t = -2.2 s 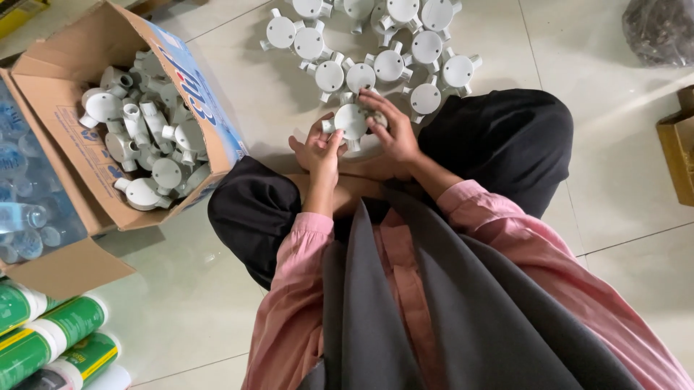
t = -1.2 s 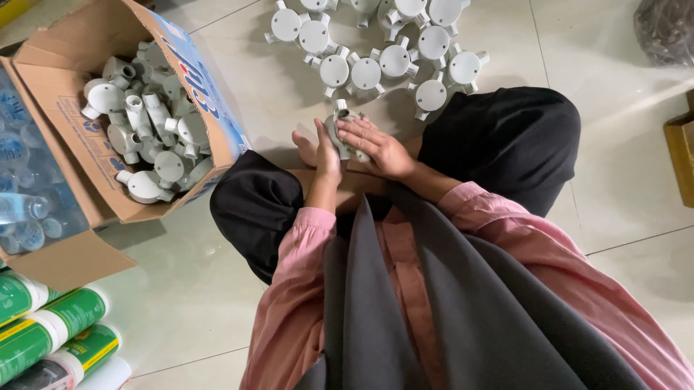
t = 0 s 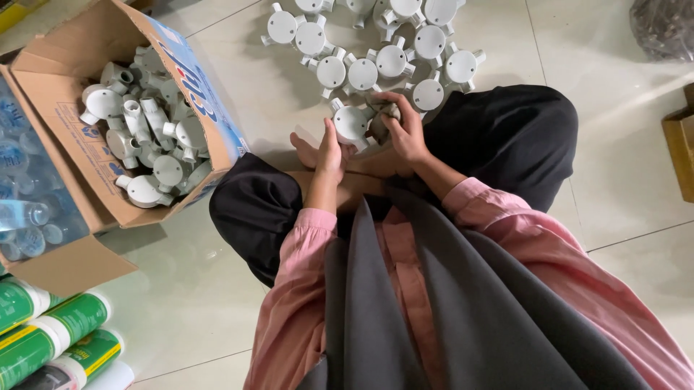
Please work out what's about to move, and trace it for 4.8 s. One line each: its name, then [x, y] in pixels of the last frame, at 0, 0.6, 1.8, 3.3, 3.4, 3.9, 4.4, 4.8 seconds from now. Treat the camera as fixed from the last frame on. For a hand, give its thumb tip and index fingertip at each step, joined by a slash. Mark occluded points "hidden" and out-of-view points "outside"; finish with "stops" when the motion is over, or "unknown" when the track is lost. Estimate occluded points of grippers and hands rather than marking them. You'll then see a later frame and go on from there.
white round plastic junction box: [350, 124] [353, 132] [191, 149] [148, 145] stops
white round plastic junction box: [331, 71] [331, 71] [331, 71] [332, 72] [327, 76] [345, 136] [350, 141] [357, 138]
olive-brown wiping cloth: [384, 116] [376, 117] [337, 128] [390, 106] [394, 95] [351, 157] [354, 154] [378, 116]
left hand: [328, 115]/[342, 113] [339, 120]/[347, 125] [182, 166]/[164, 169] [327, 92]/[316, 87] [317, 89]/[305, 80] [308, 122]/[329, 117] [330, 113]/[342, 112] [349, 119]/[334, 126]
right hand: [386, 115]/[377, 92] [376, 121]/[366, 108] [342, 107]/[334, 100] [389, 100]/[394, 95] [394, 90]/[402, 85] [340, 172]/[330, 144] [341, 168]/[337, 144] [365, 118]/[361, 102]

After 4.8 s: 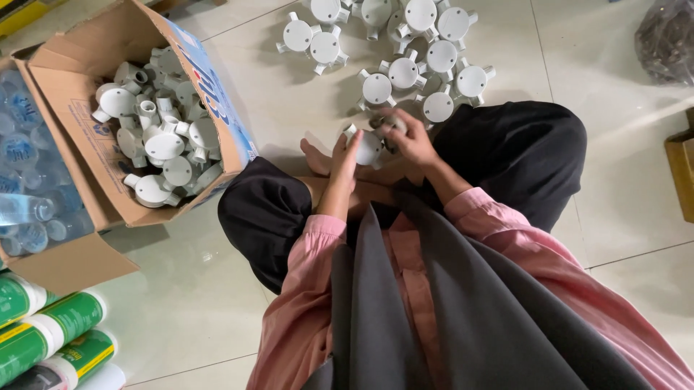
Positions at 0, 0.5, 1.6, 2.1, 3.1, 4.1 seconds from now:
white round plastic junction box: [367, 147] [345, 146] [375, 141] [374, 143] [356, 142] [367, 134]
olive-brown wiping cloth: [389, 127] [391, 130] [394, 124] [401, 122] [369, 157] [395, 131]
left hand: [362, 129]/[344, 134] [337, 116]/[301, 134] [381, 146]/[372, 135] [383, 147]/[371, 134] [351, 124]/[341, 121] [369, 135]/[351, 119]
right hand: [377, 129]/[373, 113] [380, 130]/[386, 117] [379, 118]/[388, 119] [388, 113]/[394, 117] [357, 158]/[353, 128] [385, 125]/[383, 119]

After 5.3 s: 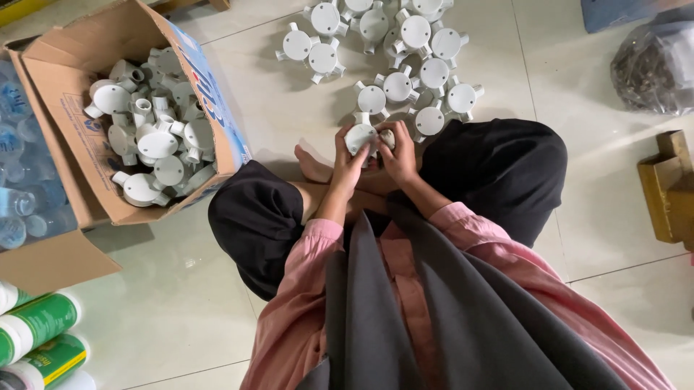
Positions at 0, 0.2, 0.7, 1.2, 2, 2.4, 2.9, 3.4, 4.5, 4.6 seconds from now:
white round plastic junction box: [361, 139] [362, 137] [342, 155] [334, 161] [150, 172] [147, 178] stops
white round plastic junction box: [372, 100] [372, 100] [372, 100] [372, 100] [372, 100] [372, 100] [372, 100] [370, 103] [350, 154] [349, 154]
olive-brown wiping cloth: [385, 141] [404, 137] [353, 159] [333, 172] [313, 163] [313, 162] [424, 122] [423, 112] [358, 185] [353, 184]
left hand: [365, 140]/[349, 123] [356, 133]/[354, 122] [346, 137]/[337, 134] [334, 143]/[322, 127] [130, 181]/[129, 177] [157, 167]/[109, 194] [323, 148]/[313, 118] [370, 122]/[355, 106] [330, 143]/[337, 128] [332, 142]/[341, 129]
right hand: [376, 136]/[378, 126] [409, 115]/[397, 122] [344, 156]/[335, 126] [330, 172]/[314, 150] [309, 139]/[317, 135] [299, 142]/[314, 142] [436, 96]/[425, 97] [452, 82]/[424, 88] [348, 192]/[336, 168] [345, 191]/[334, 166]

